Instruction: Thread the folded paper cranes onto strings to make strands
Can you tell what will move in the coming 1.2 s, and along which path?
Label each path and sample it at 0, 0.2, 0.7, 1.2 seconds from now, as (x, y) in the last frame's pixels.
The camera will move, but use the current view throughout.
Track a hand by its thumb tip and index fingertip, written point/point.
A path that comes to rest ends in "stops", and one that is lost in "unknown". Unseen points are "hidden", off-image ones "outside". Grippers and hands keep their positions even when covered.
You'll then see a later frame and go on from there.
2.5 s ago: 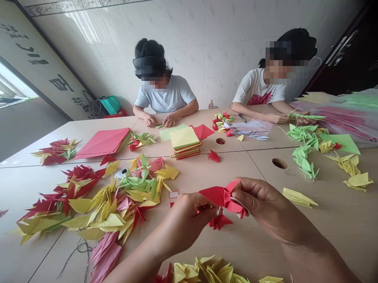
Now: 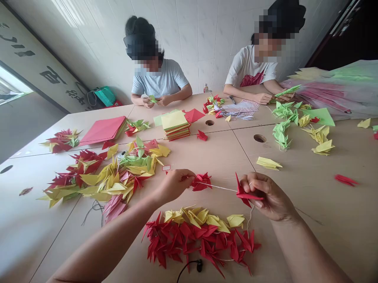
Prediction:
red paper crane: (245, 194) (236, 197) (214, 183) (209, 188)
short strand of red paper cranes on white string: (198, 182) (194, 178) (189, 178) (188, 179)
left hand: (195, 178)/(198, 182) (189, 173)/(190, 176) (210, 187)/(213, 190) (208, 191)/(208, 188)
right hand: (250, 182)/(254, 192) (235, 188)/(241, 198) (212, 187)/(211, 189) (211, 191)/(212, 197)

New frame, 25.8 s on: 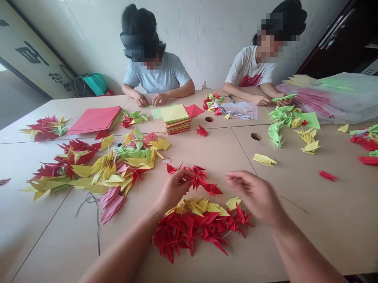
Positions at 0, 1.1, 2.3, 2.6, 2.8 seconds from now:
red paper crane: (213, 189) (197, 189) (193, 188) stops
short strand of red paper cranes on white string: (193, 175) (184, 171) stops
left hand: (194, 181)/(194, 179) (194, 192)/(188, 189) (197, 199)/(197, 180) stops
right hand: (219, 183)/(216, 178) (195, 192)/(200, 196) (200, 186)/(200, 193) (200, 189)/(200, 195) (199, 190)/(200, 195)

